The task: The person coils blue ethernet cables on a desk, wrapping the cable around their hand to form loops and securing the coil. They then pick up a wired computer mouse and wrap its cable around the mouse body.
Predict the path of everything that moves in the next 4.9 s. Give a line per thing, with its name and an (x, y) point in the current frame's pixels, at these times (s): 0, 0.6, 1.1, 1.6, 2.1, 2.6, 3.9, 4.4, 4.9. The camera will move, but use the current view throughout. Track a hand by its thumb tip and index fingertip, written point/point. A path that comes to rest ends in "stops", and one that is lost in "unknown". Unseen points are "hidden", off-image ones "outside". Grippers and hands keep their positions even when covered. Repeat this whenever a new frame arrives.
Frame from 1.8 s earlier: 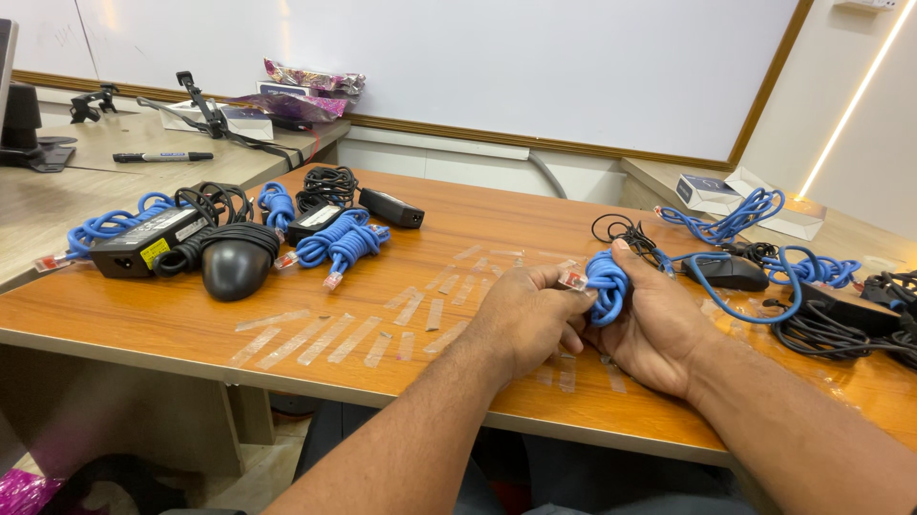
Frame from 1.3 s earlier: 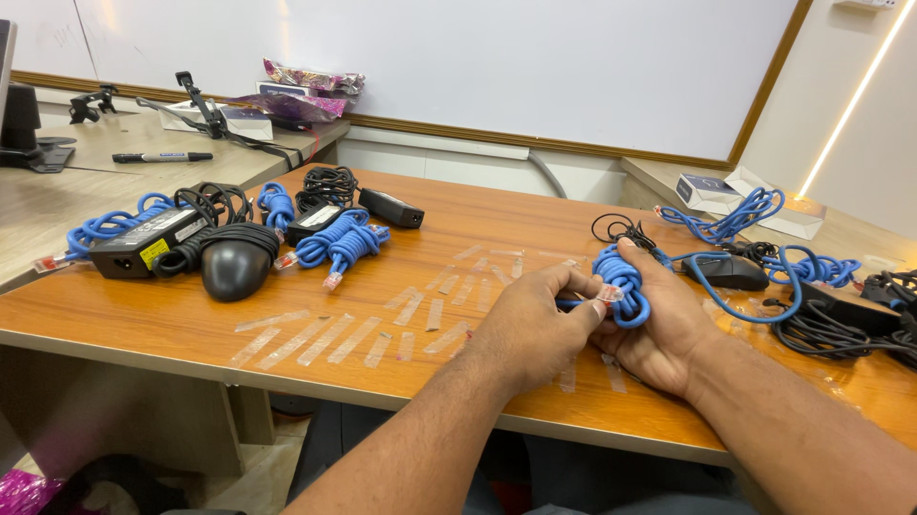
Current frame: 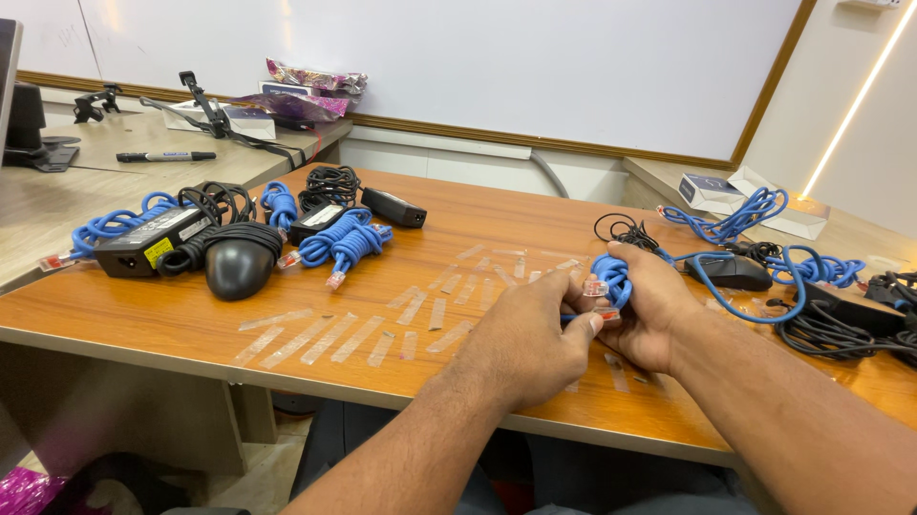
coiled blue ethernet cable: (612, 283) (599, 289) (607, 289) (613, 285) (608, 281) (604, 278) (603, 278) (604, 268) (607, 255)
left hand: (593, 320)/(581, 314) (594, 319)/(569, 332) (602, 319)/(584, 325) (615, 327)/(604, 317) (607, 313)/(591, 294) (595, 302)/(558, 251) (604, 310)/(564, 308) (593, 297)/(569, 299) (588, 273)/(567, 277)
right hand: (611, 244)/(603, 273) (606, 244)/(593, 270) (610, 245)/(604, 270) (612, 246)/(603, 270) (620, 243)/(594, 267) (630, 244)/(594, 258) (633, 242)/(611, 262) (649, 236)/(616, 250) (662, 236)/(628, 240)

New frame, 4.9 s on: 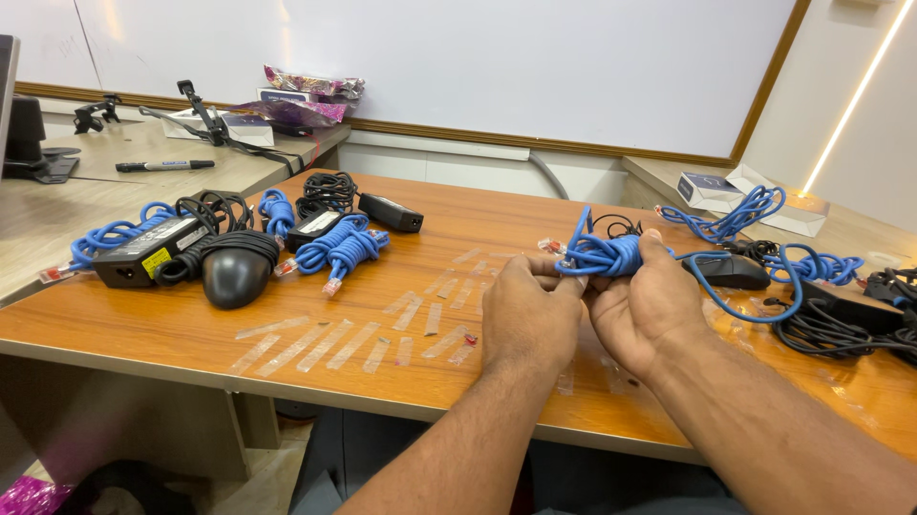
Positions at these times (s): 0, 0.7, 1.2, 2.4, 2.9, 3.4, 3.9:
coiled blue ethernet cable: (602, 255) (611, 291) (628, 279) (619, 295) (573, 278) (573, 290) (510, 275)
left hand: (583, 274)/(562, 277) (587, 353)/(577, 341) (584, 364)/(582, 349) (594, 339)/(572, 354) (547, 302)/(516, 265) (572, 311)/(545, 292) (523, 305)/(490, 274)
right hand: (657, 235)/(623, 239) (634, 261)/(594, 263) (649, 256)/(614, 259) (646, 260)/(614, 272) (617, 256)/(586, 267) (604, 265)/(579, 270) (554, 289)/(557, 267)

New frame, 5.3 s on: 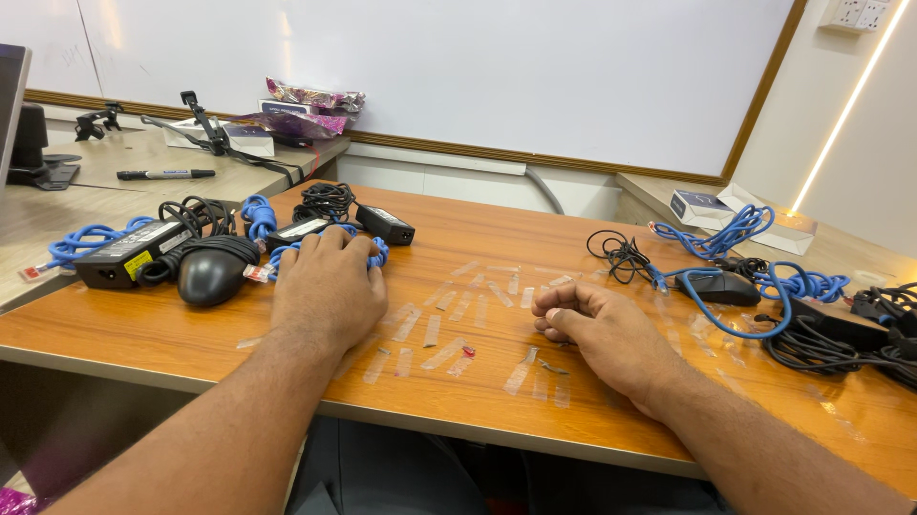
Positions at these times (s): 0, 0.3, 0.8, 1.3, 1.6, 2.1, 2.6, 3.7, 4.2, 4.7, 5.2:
black wired mouse: (719, 288) (719, 288) (719, 288) (719, 288) (719, 288) (719, 288) (719, 288) (719, 288) (625, 247) (587, 259) (624, 269)
loose blue ethernet cable: (735, 308) (735, 308) (735, 308) (735, 308) (682, 281) (697, 288) (688, 310) (752, 314) stops
left hand: (377, 272)/(366, 253) (466, 286)/(462, 266) (535, 327)/(527, 303) (594, 326)/(584, 311) (639, 332)/(628, 311) (635, 324)/(619, 309) (601, 337)/(574, 321) (533, 304)/(521, 289) (526, 269)/(519, 299) (510, 252)/(507, 289) (532, 312)/(528, 271)
right hand: (552, 316)/(539, 314) (555, 309)/(541, 308) (557, 309)/(543, 306) (632, 290)/(625, 285) (675, 308)/(679, 288) (673, 322)/(685, 299) (700, 324)/(694, 303) (548, 314)/(531, 292) (588, 286)/(589, 269) (621, 280)/(627, 258) (578, 323)/(550, 286)

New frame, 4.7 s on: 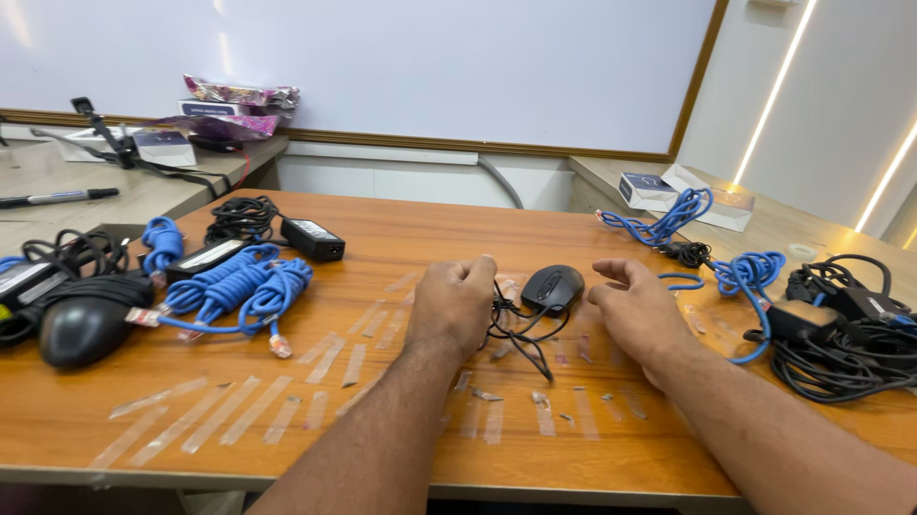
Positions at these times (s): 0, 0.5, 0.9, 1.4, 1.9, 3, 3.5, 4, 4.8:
black wired mouse: (552, 289) (591, 292) (588, 291) (586, 293) (583, 300) (576, 304) stops
left hand: (484, 267)/(480, 305) (506, 327)/(502, 284) (521, 321)/(511, 305) (537, 333)/(530, 328) (501, 293)/(504, 289) (485, 267)/(472, 288) (446, 238)/(446, 276) (500, 321)/(493, 292) (464, 306)/(432, 233)
right hand: (594, 292)/(599, 269) (552, 336)/(524, 299) (542, 326)/(555, 318) (556, 298)/(544, 302) (572, 305)/(565, 289) (564, 294)/(556, 284) (630, 267)/(641, 257) (564, 308)/(562, 268) (616, 258)/(597, 266)

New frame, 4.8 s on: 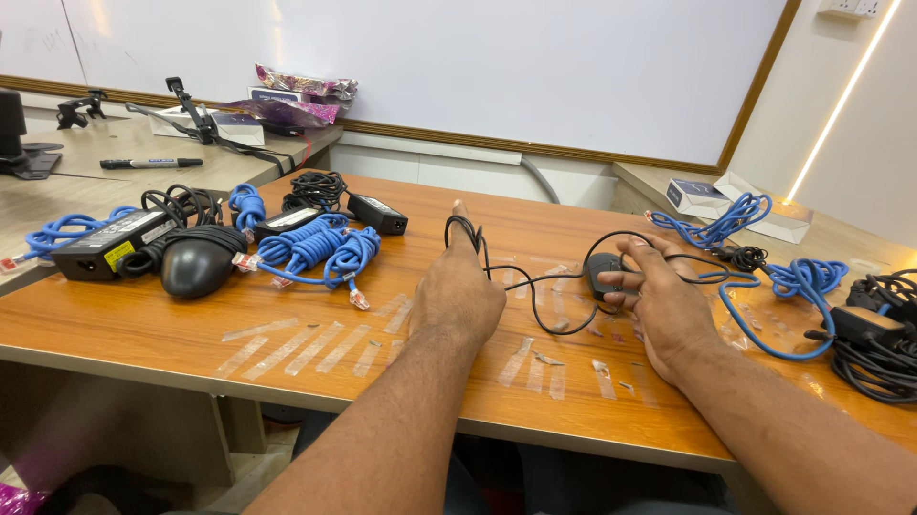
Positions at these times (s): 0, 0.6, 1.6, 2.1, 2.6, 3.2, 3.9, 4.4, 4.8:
black wired mouse: (606, 276) (592, 275) (591, 276) (580, 278) (584, 274) (576, 278) (557, 257) (573, 272) (588, 276)
left hand: (486, 287)/(455, 214) (474, 222)/(476, 261) (527, 282)/(516, 243) (545, 314)/(524, 306) (571, 317)/(573, 234) (556, 307)/(539, 311) (491, 298)/(487, 227) (519, 303)/(524, 302) (504, 286)/(501, 264)
right hand: (643, 240)/(622, 248) (713, 262)/(678, 258) (612, 266)/(615, 261) (626, 259)/(615, 269) (580, 283)/(572, 316) (553, 324)/(560, 337) (754, 257)/(759, 245) (600, 266)/(612, 238) (618, 252)/(606, 281)

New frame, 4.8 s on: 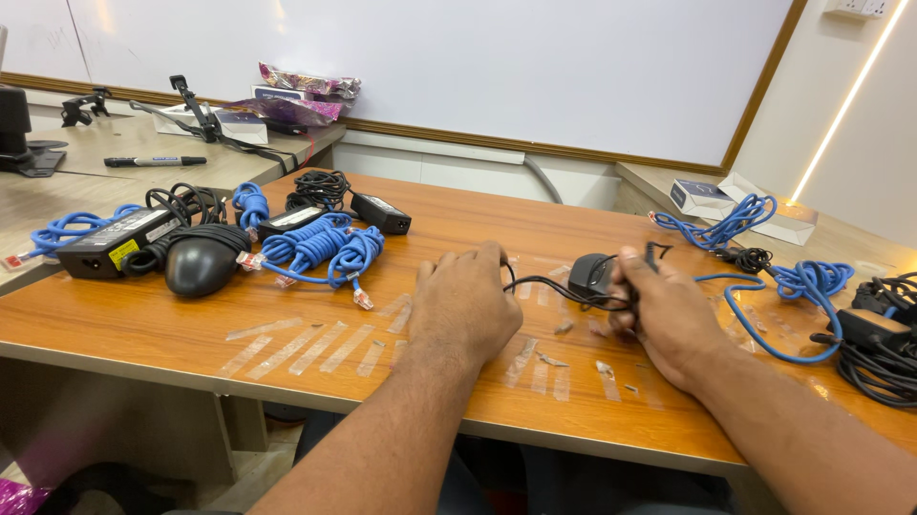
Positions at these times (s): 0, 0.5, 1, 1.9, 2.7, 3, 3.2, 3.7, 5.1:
black wired mouse: (593, 276) (638, 266) (622, 267) (566, 269) (569, 273) (554, 269) (550, 269) (519, 292) (471, 252)
left hand: (509, 285)/(506, 263) (533, 290)/(483, 273) (461, 245)/(448, 229) (507, 276)/(495, 239) (551, 286)/(519, 291) (504, 251)/(494, 237) (489, 251)/(502, 252) (530, 308)/(535, 260) (495, 269)/(445, 238)
right hand: (624, 252)/(611, 281) (756, 254)/(722, 253) (606, 268)/(595, 293) (586, 299)/(562, 292) (607, 259)/(603, 246) (556, 301)/(541, 279) (559, 309)/(542, 296) (586, 295)/(572, 294) (618, 240)/(622, 226)

